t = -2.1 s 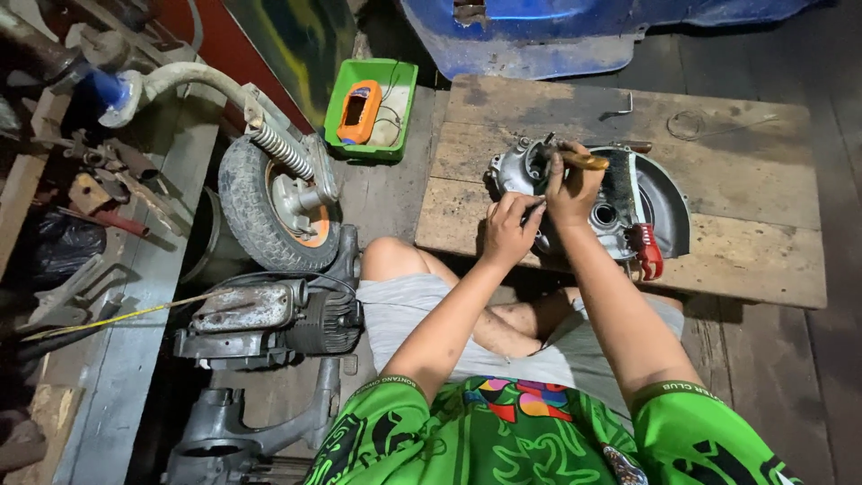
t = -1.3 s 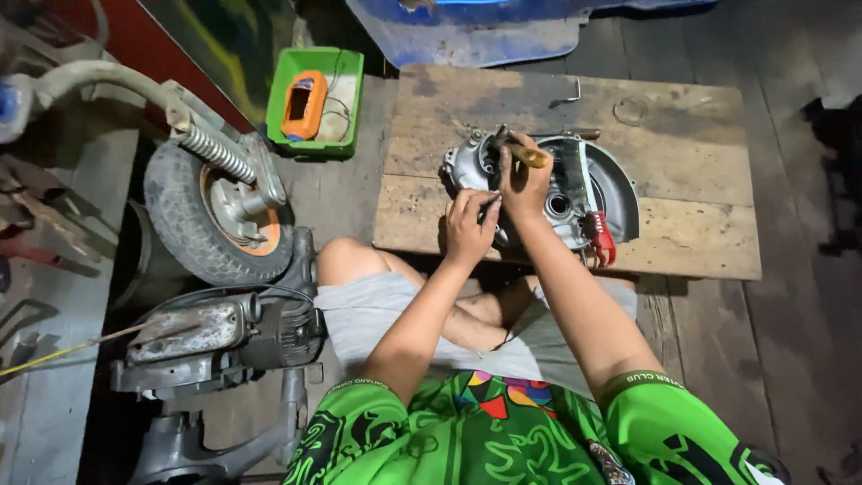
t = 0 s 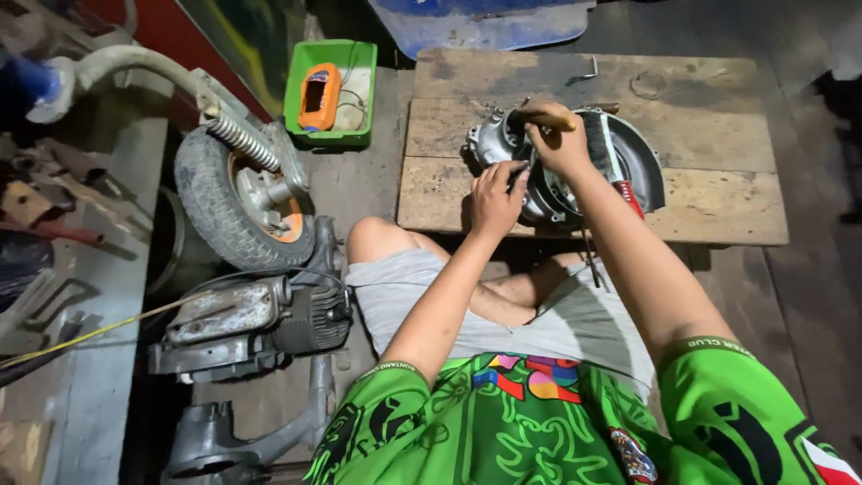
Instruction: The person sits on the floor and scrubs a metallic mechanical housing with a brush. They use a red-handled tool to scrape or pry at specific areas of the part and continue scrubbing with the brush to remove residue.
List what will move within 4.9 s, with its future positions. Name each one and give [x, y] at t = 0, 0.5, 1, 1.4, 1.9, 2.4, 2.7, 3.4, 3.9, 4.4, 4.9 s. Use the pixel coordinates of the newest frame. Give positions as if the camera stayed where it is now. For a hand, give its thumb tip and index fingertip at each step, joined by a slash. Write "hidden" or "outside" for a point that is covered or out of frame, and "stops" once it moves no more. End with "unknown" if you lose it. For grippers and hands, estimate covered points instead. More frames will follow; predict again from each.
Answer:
wooden-handled paintbrush: [541, 120] [568, 149] [558, 202] [554, 199] [556, 208] [555, 196] [555, 200] [569, 117] [595, 98] [548, 106] [540, 127]
silver metal engine housing: [566, 167] [569, 173] [574, 175] [579, 172] [581, 177] [572, 170] [574, 176] [567, 161] [574, 149] stops
left hand: [527, 175]/[522, 167] [527, 185]/[522, 169] [528, 183]/[521, 169] [525, 180]/[518, 164] [528, 185]/[522, 174] [530, 162]/[526, 150] [525, 172]/[520, 154] [527, 166]/[527, 162] [533, 171]/[529, 157] [547, 126]/[544, 111] [536, 170]/[526, 152]
right hand: [526, 122]/[521, 110] [547, 144]/[548, 128] [551, 185]/[555, 172] [552, 185]/[556, 173] [555, 196]/[561, 181] [549, 183]/[555, 172] [549, 190]/[557, 175] [543, 132]/[545, 121] [555, 118]/[565, 102] [549, 143]/[555, 119] [599, 177]/[622, 156]

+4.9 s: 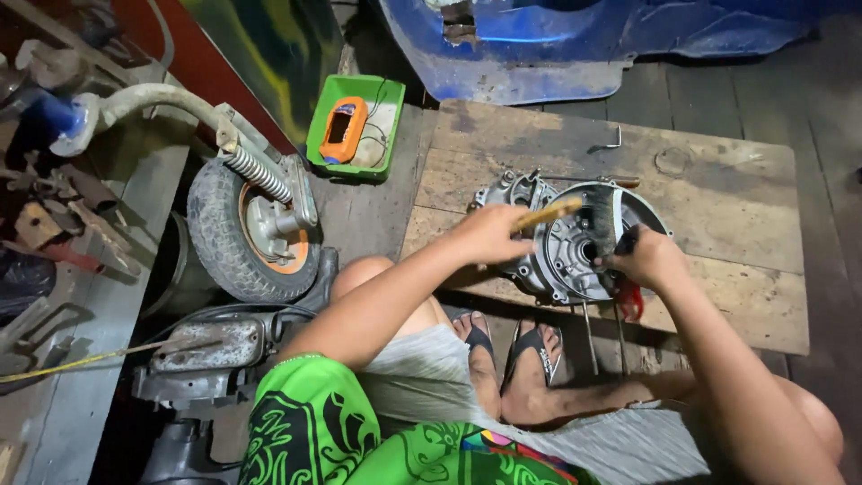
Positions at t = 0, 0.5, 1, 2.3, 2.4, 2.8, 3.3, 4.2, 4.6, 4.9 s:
red-handled wire brush: [620, 249] [609, 220] [582, 207] [596, 240] [589, 247] [592, 268] [593, 267] [602, 257] [596, 265] [594, 251]
right hand: [602, 264]/[630, 244] [609, 248]/[605, 224] [595, 225]/[582, 207] [581, 260]/[598, 234] [577, 272]/[596, 242] [592, 287]/[597, 257] [591, 287]/[599, 253] [602, 293]/[606, 254] [596, 301]/[602, 264] [590, 282]/[596, 247]

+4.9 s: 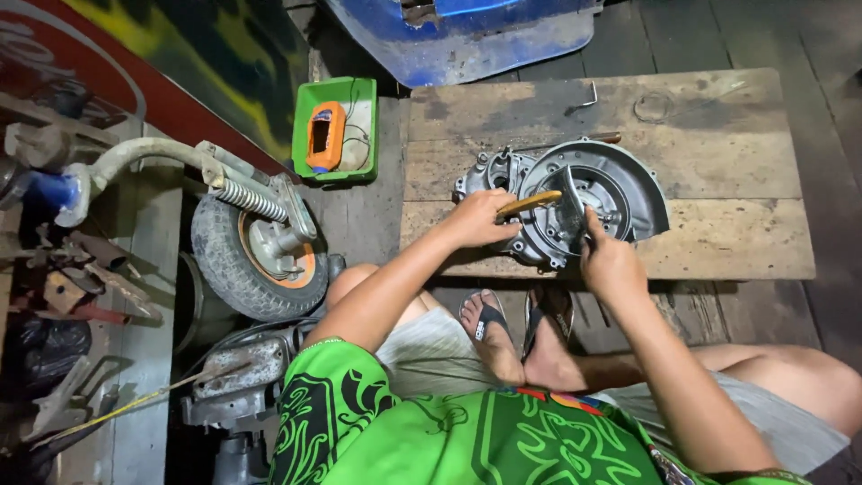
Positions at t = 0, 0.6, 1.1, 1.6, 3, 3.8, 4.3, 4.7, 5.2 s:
wooden-handled paintbrush: [523, 203] [521, 204] [523, 207] [521, 203] [524, 208] [522, 212] [532, 208] [531, 208] [574, 161]
red-handled wire brush: [580, 218] [581, 225] [578, 217] [576, 228] [564, 202] [637, 186] [669, 201] [667, 209] [667, 209]
left hand: [520, 232]/[509, 218] [517, 234]/[512, 215] [518, 237]/[516, 215] [515, 234]/[514, 212] [516, 235]/[514, 217] [516, 235]/[508, 216] [517, 215]/[531, 191] [520, 208]/[526, 195] [519, 233]/[503, 219]
right hand: [581, 249]/[582, 214] [604, 260]/[589, 225] [599, 247]/[587, 217] [594, 264]/[585, 224] [584, 237]/[568, 202] [632, 207]/[646, 184] [651, 211]/[674, 193] [527, 218]/[530, 191] [548, 169]/[549, 160]

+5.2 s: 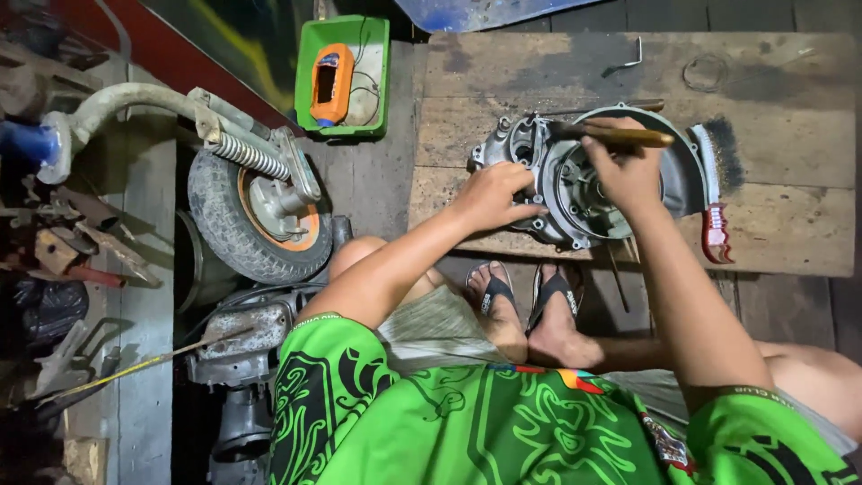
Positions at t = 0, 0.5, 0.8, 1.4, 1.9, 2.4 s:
wooden-handled paintbrush: [613, 135] [605, 128] [566, 129] [565, 148] [569, 132] [569, 130]
right hand: [582, 141]/[583, 131] [563, 144]/[561, 144] [540, 141]/[544, 135] [549, 143]/[550, 126] [547, 131]/[552, 125] [543, 133]/[543, 131]

